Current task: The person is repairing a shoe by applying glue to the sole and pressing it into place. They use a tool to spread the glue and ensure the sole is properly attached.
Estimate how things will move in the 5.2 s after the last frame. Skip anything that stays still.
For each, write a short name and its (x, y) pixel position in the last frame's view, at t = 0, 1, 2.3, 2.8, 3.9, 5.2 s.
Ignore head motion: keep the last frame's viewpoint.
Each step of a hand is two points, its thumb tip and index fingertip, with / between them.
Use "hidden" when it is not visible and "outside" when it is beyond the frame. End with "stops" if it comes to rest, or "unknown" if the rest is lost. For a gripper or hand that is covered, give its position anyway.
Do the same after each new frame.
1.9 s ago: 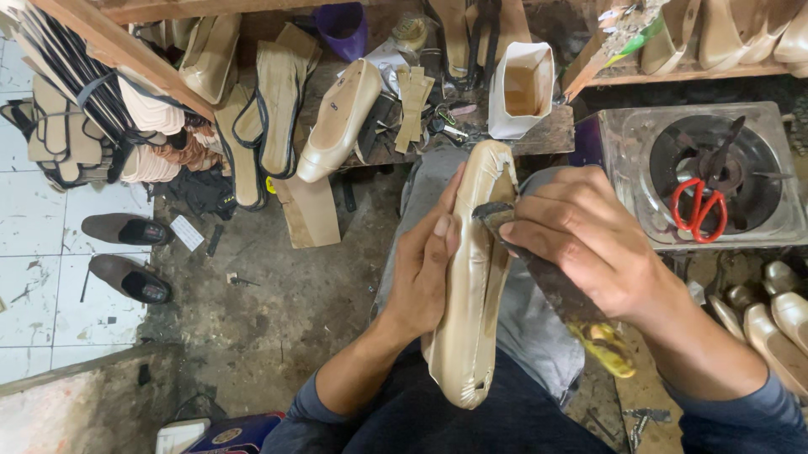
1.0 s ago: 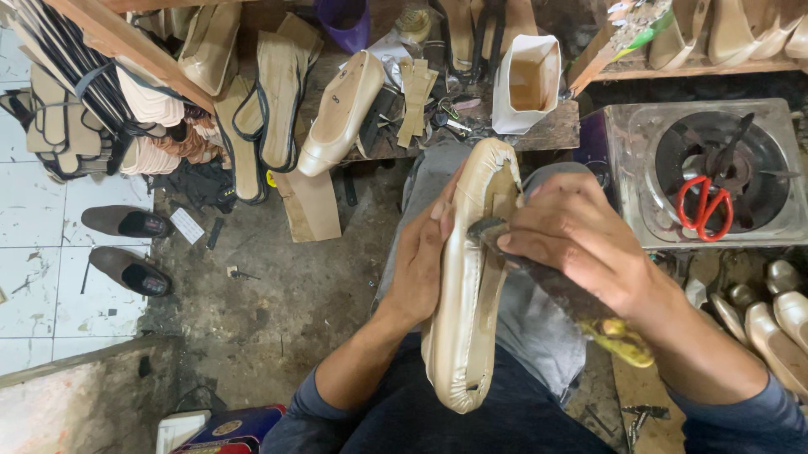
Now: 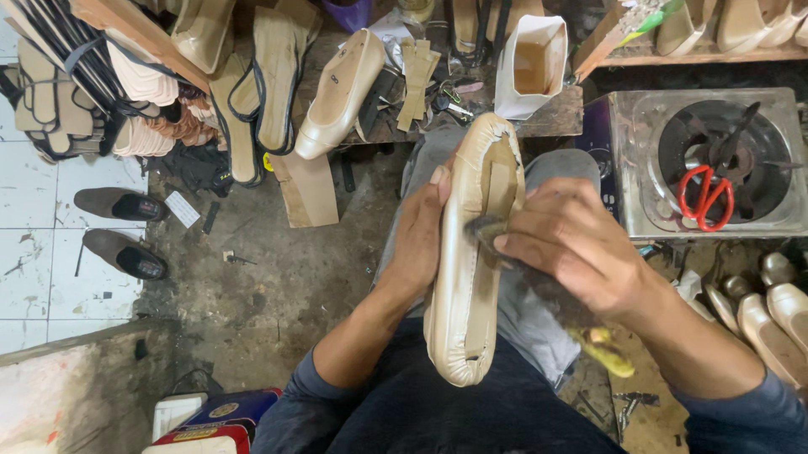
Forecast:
beige wedge shoe: (473, 250) (428, 174) (483, 188) (477, 185) (485, 221) (409, 167)
glue brush with yellow-tipped handle: (550, 295) (552, 22) (594, 207) (581, 281) (654, 154) (536, 46)
left hand: (436, 176)/(470, 167) (383, 163)/(432, 150) (446, 193)/(462, 146) (441, 190)/(456, 146) (439, 233)/(471, 167) (382, 205)/(378, 182)
right hand: (517, 272)/(505, 234) (540, 57)/(554, 50) (517, 219)/(525, 200) (515, 263)/(513, 245) (556, 177)/(566, 162) (523, 66)/(535, 52)

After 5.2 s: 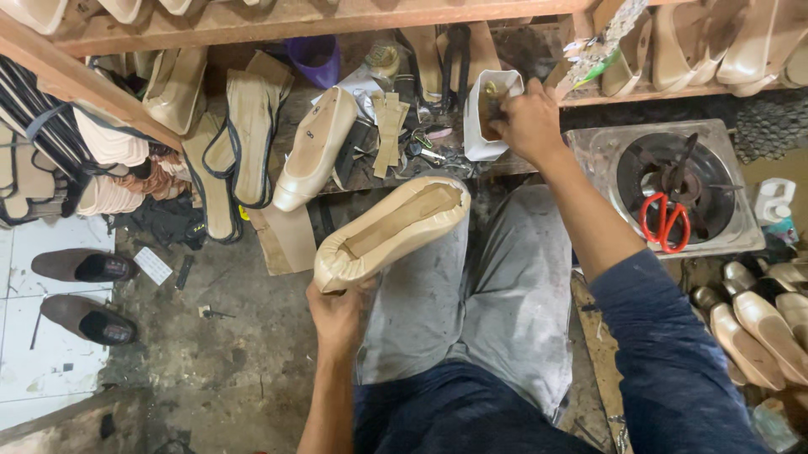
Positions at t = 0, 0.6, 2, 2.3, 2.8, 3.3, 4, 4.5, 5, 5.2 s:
beige wedge shoe: (391, 231) (444, 225) (482, 243) (485, 247) (490, 247) (494, 278) (483, 292) (484, 304) (482, 319) (481, 320)
glue brush with yellow-tipped handle: (502, 106) (615, 182) (630, 326) (647, 309) (626, 348) (622, 388) (614, 387) (583, 388) (571, 365) (564, 364)
left hand: (367, 273)/(360, 248) (419, 267)/(403, 236) (468, 288)/(451, 262) (467, 288)/(453, 259) (466, 289)/(452, 257) (475, 310)/(466, 259) (470, 317)/(466, 263) (458, 317)/(452, 259) (435, 293)/(443, 247) (433, 286)/(444, 244)
right hand: (493, 124)/(502, 111) (540, 209)/(543, 190) (536, 326)/(539, 301) (542, 311)/(550, 288) (528, 331)/(535, 310) (534, 332)/(535, 317) (531, 346)/(535, 319) (521, 333)/(528, 312) (514, 318)/(524, 294) (513, 319)/(518, 293)

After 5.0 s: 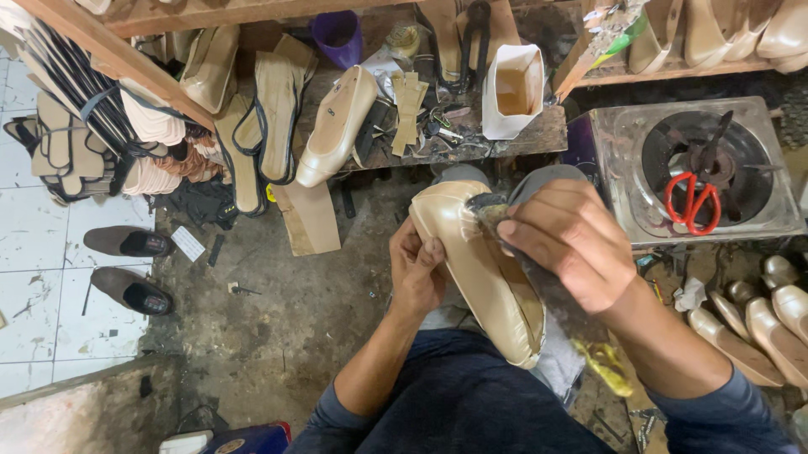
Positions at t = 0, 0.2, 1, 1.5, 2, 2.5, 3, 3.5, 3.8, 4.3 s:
beige wedge shoe: (480, 271) (479, 272) (474, 285) (476, 289) (472, 290) (477, 294) (475, 289) (478, 290) (485, 297) (476, 296)
glue brush with yellow-tipped handle: (552, 294) (545, 294) (530, 276) (534, 283) (528, 305) (532, 287) (537, 321) (544, 326) (548, 180) (544, 277)
left hand: (434, 243)/(446, 205) (432, 237)/(446, 202) (429, 220)/(451, 203) (430, 214)/(456, 206) (424, 212)/(454, 209) (430, 213)/(459, 210) (428, 212)/(454, 205) (428, 212)/(456, 203) (440, 217)/(467, 211) (432, 216)/(459, 215)
right hand: (502, 255)/(508, 225) (501, 256)/(502, 225) (497, 246)/(496, 215) (501, 254)/(498, 222) (501, 267)/(495, 237) (503, 263)/(497, 232) (505, 282)/(501, 255) (510, 297)/(507, 267) (522, 238)/(516, 226) (500, 260)/(500, 240)

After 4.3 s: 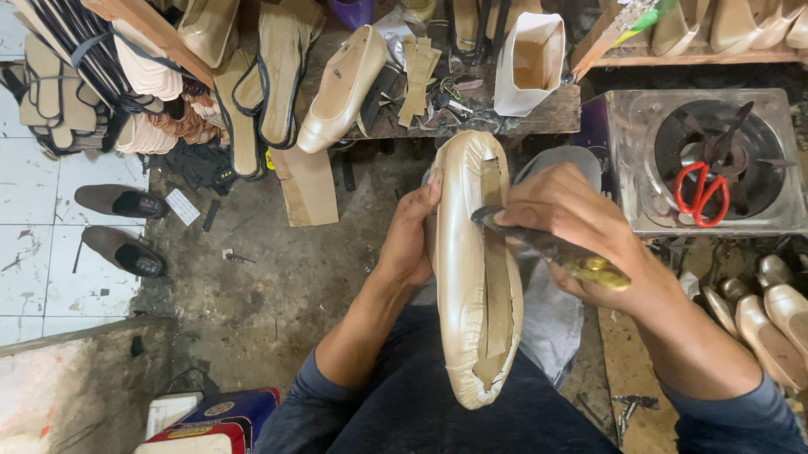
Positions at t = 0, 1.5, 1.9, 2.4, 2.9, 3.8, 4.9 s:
beige wedge shoe: (477, 270) (471, 260) (473, 252) (439, 170) (439, 161) stops
glue brush with yellow-tipped handle: (553, 248) (555, 277) (552, 242) (571, 147) (502, 129) (530, 124) (562, 39)
left hand: (437, 185)/(465, 186) (426, 197)/(464, 172) (427, 188)/(457, 162) (407, 209)/(396, 162) (412, 208)/(413, 158) (417, 208)/(409, 157) (416, 205)/(404, 156)
right hand: (508, 230)/(510, 208) (509, 241)/(516, 212) (515, 214)/(517, 188) (538, 145)/(533, 141) (481, 139)/(482, 142) (496, 130)/(499, 134) (529, 53)/(536, 45)

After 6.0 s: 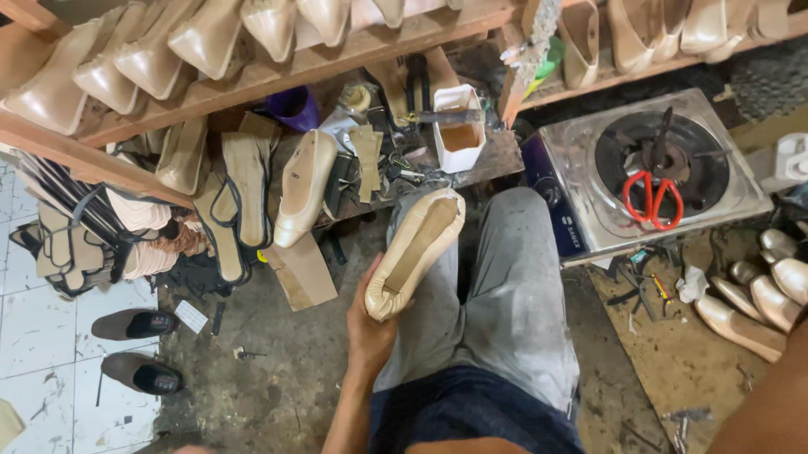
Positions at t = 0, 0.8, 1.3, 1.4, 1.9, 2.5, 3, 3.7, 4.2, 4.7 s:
beige wedge shoe: (414, 252) (571, 161) (663, 132) (654, 138) (672, 85) (531, 34) (513, 35) (501, 35) stops
beige wedge shoe: (579, 44) (579, 44) (591, 27) (583, 23) (546, 95) (416, 277) (409, 266) (405, 267) (379, 223) (331, 198)
left hand: (403, 301)/(380, 260) (562, 243)/(525, 188) (608, 57)/(585, 17) (606, 40)/(570, 3) (516, 121)/(522, 130) (359, 286)/(378, 274) (353, 273)/(371, 262) (351, 276)/(365, 271) (302, 239)/(340, 225) (314, 217)/(356, 180)
right hand: (470, 409)/(406, 344) (507, 265)/(577, 195) (650, 178)/(663, 159) (644, 185)/(659, 166) (686, 133)/(691, 110) (515, 28)/(523, 13) (480, 40)/(504, 4) (510, 59)/(551, 20) (436, 251)/(429, 208) (458, 251)/(442, 233)

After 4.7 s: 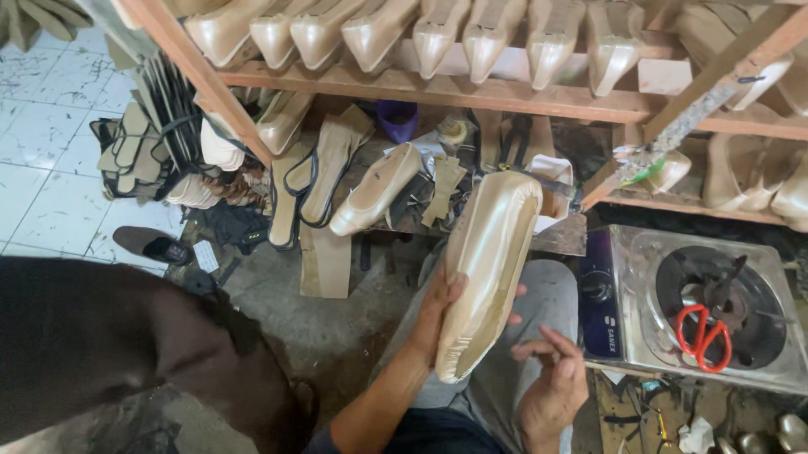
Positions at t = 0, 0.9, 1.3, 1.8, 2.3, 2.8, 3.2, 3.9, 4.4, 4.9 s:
glue brush with yellow-tipped handle: (545, 183) (545, 183) (545, 183) (545, 183) (531, 165) (612, 143) (609, 158) (539, 169) stops
beige wedge shoe: (487, 271) (455, 270) (435, 248) (438, 264) (450, 275) (447, 279) (443, 289) (472, 263) (495, 291) (504, 298)
tan cardboard strip: hidden hidden hidden hidden hidden hidden hidden hidden (438, 181) (495, 251)
left hand: (458, 280)/(494, 252) (430, 294)/(440, 251) (414, 272)/(423, 228) (395, 262)/(463, 240) (407, 264)/(468, 248) (409, 260)/(471, 250) (410, 276)/(461, 272) (414, 245)/(443, 236) (420, 197)/(423, 184) (443, 268)/(447, 245)
right hand: (563, 363)/(543, 332) (426, 364)/(487, 284) (415, 356)/(461, 286) (476, 328)/(499, 276) (543, 166)/(545, 143) (569, 139)/(577, 121) (582, 152)/(591, 137) (477, 319)/(499, 234) (491, 321)/(492, 265) (512, 245)/(517, 238)

